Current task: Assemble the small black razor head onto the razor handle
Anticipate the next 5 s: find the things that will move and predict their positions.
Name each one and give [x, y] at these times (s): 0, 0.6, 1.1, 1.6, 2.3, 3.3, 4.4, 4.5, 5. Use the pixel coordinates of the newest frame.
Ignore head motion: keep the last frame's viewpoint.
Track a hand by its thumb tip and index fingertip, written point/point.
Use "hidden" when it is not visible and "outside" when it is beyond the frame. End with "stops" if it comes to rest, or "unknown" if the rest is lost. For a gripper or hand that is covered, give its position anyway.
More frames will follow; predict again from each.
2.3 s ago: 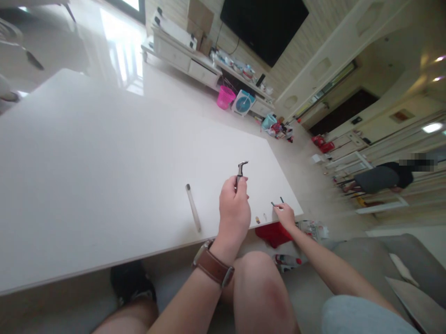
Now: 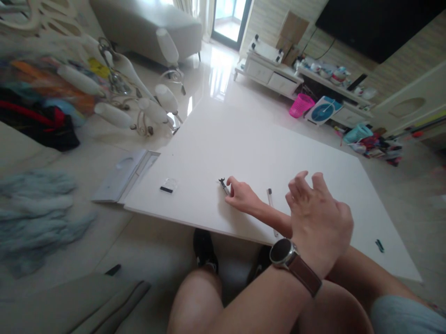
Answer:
gray and black razor handle: [226, 189] [223, 194] [220, 197] [220, 197] [220, 197] hidden [305, 185] [308, 187] [315, 196]
small black razor head: [166, 189] [166, 189] [167, 190] [169, 192] [215, 198] hidden [332, 183] [333, 184] [333, 195]
left hand: [333, 202]/[326, 178] [338, 203]/[332, 186] [332, 202]/[329, 188] [339, 209]/[335, 194] [347, 213]/[344, 197] [316, 180]/[321, 172] [320, 167]/[318, 169] [326, 169]/[320, 171] [343, 179]/[331, 177]
right hand: [230, 197]/[226, 187] [199, 196]/[201, 193] [171, 193]/[171, 195] [173, 192]/[169, 196] [218, 198]/[215, 200] unknown

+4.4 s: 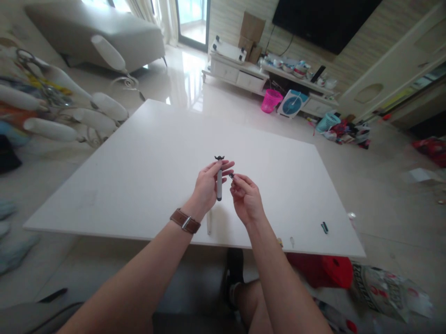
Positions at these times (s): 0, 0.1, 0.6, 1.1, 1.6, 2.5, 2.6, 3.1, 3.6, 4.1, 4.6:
gray and black razor handle: [220, 180] [222, 182] [223, 191] [218, 185] [218, 187] [218, 189] stops
small black razor head: [231, 175] [232, 176] [227, 188] [221, 183] [223, 186] [220, 189] [222, 188] [219, 192] [220, 191] [218, 193] [218, 194]
left hand: [224, 161]/[227, 163] [227, 162]/[230, 164] [233, 170]/[234, 169] [226, 163]/[225, 166] [227, 163]/[226, 168] [228, 165]/[229, 169] [229, 166]/[230, 170] [227, 166]/[226, 171] stops
right hand: [234, 177]/[236, 176] [235, 178]/[236, 177] [228, 187]/[229, 187] [220, 184]/[218, 184] [225, 184]/[222, 185] [221, 189]/[224, 188] [222, 187]/[225, 187] [219, 191]/[223, 194] [220, 188]/[224, 194] [218, 192]/[222, 197] [217, 193]/[220, 197]

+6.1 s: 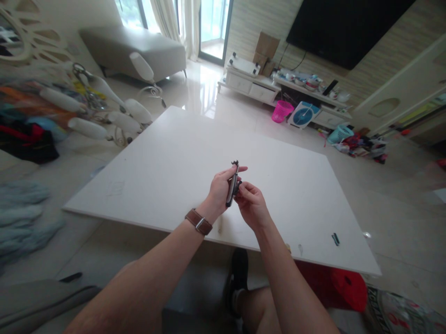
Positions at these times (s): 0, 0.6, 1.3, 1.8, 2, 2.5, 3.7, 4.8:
small black razor head: [238, 186] [236, 186] [250, 186] [252, 179] [250, 180] [253, 183] [242, 180] [251, 178]
left hand: [241, 163]/[245, 169] [240, 164]/[246, 171] [239, 166]/[245, 172] [243, 165]/[243, 172] [245, 167]/[244, 173] [244, 175]/[246, 177] [243, 176]/[239, 175] [247, 180]/[241, 179]
right hand: [239, 185]/[239, 191] [235, 186]/[236, 192] [251, 184]/[251, 188] [252, 175]/[255, 180] [252, 177]/[254, 182] [253, 177]/[254, 181] [246, 173]/[247, 172] [250, 181]/[253, 178]

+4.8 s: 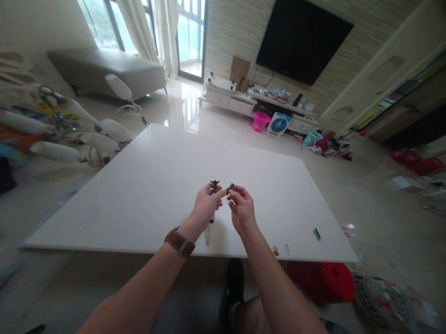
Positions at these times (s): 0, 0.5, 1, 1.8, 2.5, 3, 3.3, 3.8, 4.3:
gray and black razor handle: [213, 203] [212, 205] [216, 200] [219, 201] [225, 198] [224, 197] [223, 197] [224, 196] [227, 194]
left hand: [227, 190]/[221, 189] [217, 188]/[223, 189] [228, 188]/[226, 188] [231, 191]/[223, 190] [235, 190]/[234, 203] [234, 190]/[230, 205] [232, 187]/[228, 203] [232, 190]/[227, 205] [232, 192]/[227, 206]

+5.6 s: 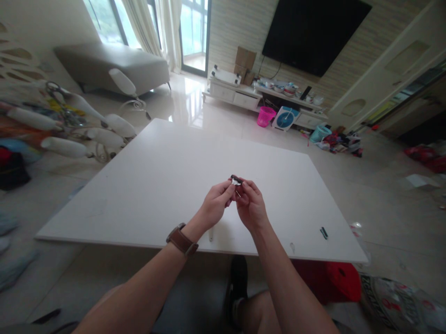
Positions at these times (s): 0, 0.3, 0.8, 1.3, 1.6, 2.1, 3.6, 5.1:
left hand: [238, 183]/[234, 199] [237, 183]/[234, 199] [237, 184]/[234, 200] [237, 184]/[234, 201] [237, 184]/[233, 200] [235, 183]/[234, 201] [240, 187]/[235, 204] [202, 310]/[203, 299]

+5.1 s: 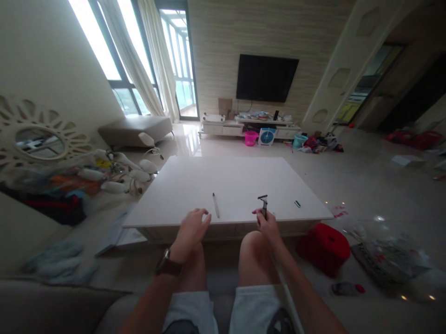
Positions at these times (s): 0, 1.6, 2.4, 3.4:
gray and black razor handle: hidden [266, 282] [307, 244] [270, 239]
small black razor head: hidden [257, 273] [288, 225] [252, 221]
left hand: [212, 217]/[213, 220] [201, 300]/[204, 293] [179, 255]/[184, 242] [235, 256]/[238, 245]

